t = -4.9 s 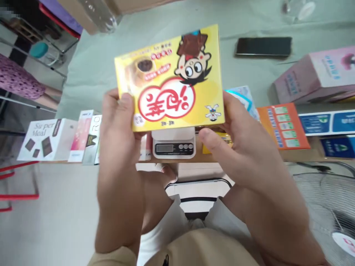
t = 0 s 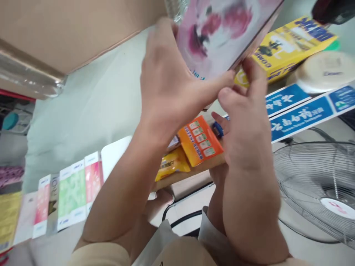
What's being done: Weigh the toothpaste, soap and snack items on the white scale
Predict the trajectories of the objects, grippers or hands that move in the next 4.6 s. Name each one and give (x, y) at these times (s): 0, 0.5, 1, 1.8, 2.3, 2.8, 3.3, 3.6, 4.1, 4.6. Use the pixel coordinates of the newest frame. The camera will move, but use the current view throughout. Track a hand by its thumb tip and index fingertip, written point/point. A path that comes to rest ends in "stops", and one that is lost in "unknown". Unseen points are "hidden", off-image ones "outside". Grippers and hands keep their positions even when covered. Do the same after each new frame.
pink glass cup box: (225, 33) (17, 200) (83, 178) (98, 169) (98, 169) (41, 187) (23, 160) (18, 176) (31, 177) (31, 178)
left hand: (226, 83)/(184, 53) outside (69, 196)/(70, 186) (62, 191)/(81, 178) (64, 193)/(80, 178) outside/(5, 217) (15, 223)/(23, 213) (0, 230)/(8, 226) outside outside

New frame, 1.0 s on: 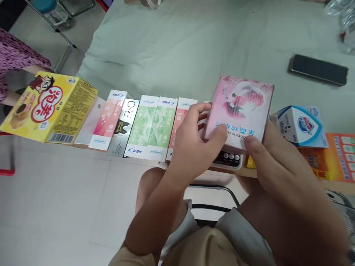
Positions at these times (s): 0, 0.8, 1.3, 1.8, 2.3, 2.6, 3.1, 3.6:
pink glass cup box: (240, 112) (240, 113) (240, 112) (228, 91) (143, 46) (108, 61) (107, 72) (105, 74)
left hand: (227, 122)/(215, 110) (212, 111)/(215, 109) (218, 115)/(218, 109) (167, 123)/(190, 98) (112, 111)/(116, 106) (91, 108)/(97, 110) (66, 107)/(58, 98) (58, 104)/(73, 96)
right hand: (243, 135)/(236, 114) (253, 128)/(256, 95) (241, 132)/(250, 99) (230, 123)/(254, 57) (149, 53)/(134, 19) (113, 57)/(97, 41) (113, 68)/(100, 63) (112, 71)/(95, 62)

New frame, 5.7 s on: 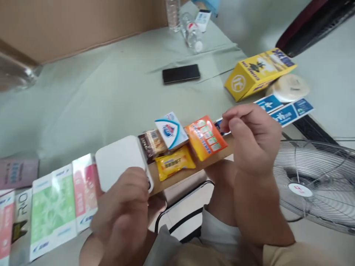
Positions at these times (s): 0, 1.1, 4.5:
yellow COME ON box: (260, 72) (277, 65) hidden
left hand: (154, 202)/(158, 198) (275, 62)/(257, 70) (22, 224)/(34, 210)
right hand: (228, 117)/(222, 122) (282, 85)/(268, 81) unknown

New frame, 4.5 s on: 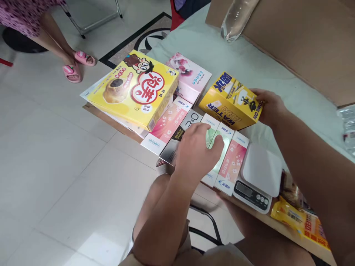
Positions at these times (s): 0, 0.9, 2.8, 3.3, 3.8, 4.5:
blue Yunnan Baiyao toothpaste box: outside outside outside outside (284, 158) (280, 166)
left hand: (216, 136)/(213, 129) (246, 140)/(244, 150) outside outside (291, 195)/(280, 185) (289, 191)/(279, 194)

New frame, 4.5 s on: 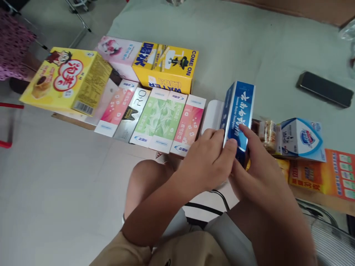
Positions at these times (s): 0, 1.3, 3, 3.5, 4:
blue Yunnan Baiyao toothpaste box: (239, 120) (148, 94) (145, 84) stops
blue Yunnan Baiyao toothpaste box: outside outside outside outside (281, 98)
left hand: (230, 139)/(231, 147) (134, 117)/(140, 103) unknown
right hand: (225, 153)/(235, 127) (169, 113)/(155, 107) outside unknown

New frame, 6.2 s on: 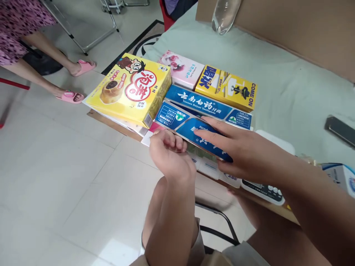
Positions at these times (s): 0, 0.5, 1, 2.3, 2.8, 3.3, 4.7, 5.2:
blue Yunnan Baiyao toothpaste box: (197, 132) (202, 131) (202, 126) (190, 116) stops
white and blue Safeguard soap box: (339, 176) (339, 176) (339, 176) (339, 176) outside (291, 156) (297, 125) (246, 110)
left hand: (167, 130)/(166, 148) (163, 128)/(161, 148) (164, 125)/(169, 134) outside outside (335, 161)/(301, 149) unknown
right hand: (218, 155)/(191, 134) (239, 158)/(241, 145) (235, 155)/(248, 127) outside outside (309, 183)/(298, 161) (301, 142)/(306, 126) (253, 123)/(245, 114)

